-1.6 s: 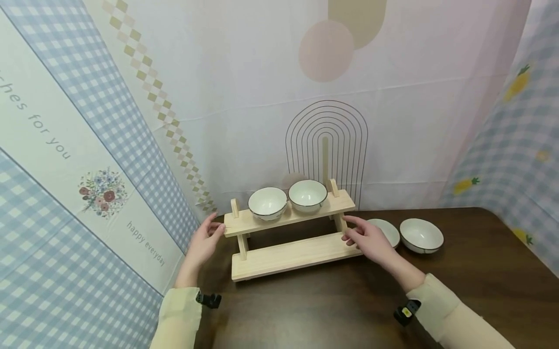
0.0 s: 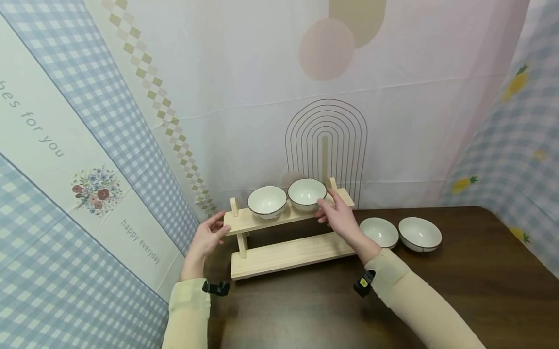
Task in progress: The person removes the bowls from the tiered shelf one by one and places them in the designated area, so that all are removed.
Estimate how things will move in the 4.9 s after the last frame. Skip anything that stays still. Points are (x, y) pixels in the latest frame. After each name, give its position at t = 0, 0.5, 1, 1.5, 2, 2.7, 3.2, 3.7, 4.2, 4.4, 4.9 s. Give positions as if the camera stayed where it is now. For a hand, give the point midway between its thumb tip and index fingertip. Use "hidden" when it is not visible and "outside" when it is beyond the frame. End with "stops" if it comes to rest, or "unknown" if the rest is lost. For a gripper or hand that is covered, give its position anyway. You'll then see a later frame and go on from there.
white bowl with dark rim: (307, 194) (307, 196) (307, 197) (308, 198) (310, 199) (314, 211) (320, 221) (331, 229) (343, 236) (348, 238) (364, 241)
right hand: (325, 192) (323, 192) (322, 195) (324, 196) (327, 201) (330, 214) (336, 223) (349, 230) (362, 238) (367, 239) (382, 241)

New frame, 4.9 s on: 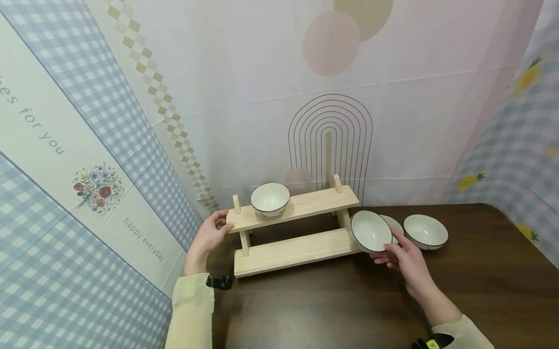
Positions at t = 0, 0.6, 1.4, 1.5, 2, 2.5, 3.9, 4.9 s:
white bowl with dark rim: (370, 233) (390, 243) (421, 239) (423, 238) (431, 235) (443, 234) (469, 231) (474, 236)
right hand: (388, 232) (411, 243) (440, 239) (442, 238) (452, 236) (463, 235) (491, 236) (495, 243)

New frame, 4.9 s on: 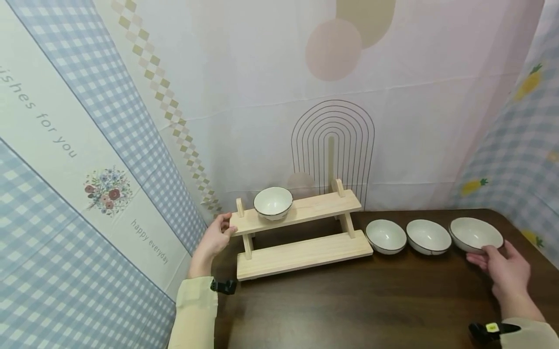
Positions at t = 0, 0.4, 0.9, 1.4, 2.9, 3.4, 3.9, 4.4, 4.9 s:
right hand: (499, 243) (496, 244) (494, 242) (496, 242) (349, 196) (304, 190) (292, 192) (289, 198) (290, 198)

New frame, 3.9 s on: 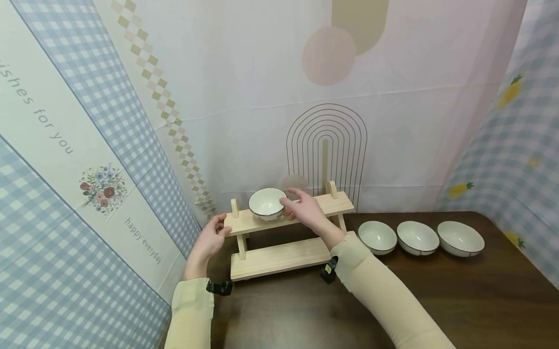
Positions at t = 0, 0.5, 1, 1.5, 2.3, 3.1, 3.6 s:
white bowl with dark rim: (268, 204) (268, 204) (268, 203) (269, 204) (278, 209) (336, 237) (422, 245)
right hand: (286, 193) (284, 198) (284, 199) (287, 199) (296, 208) (352, 235) (438, 249)

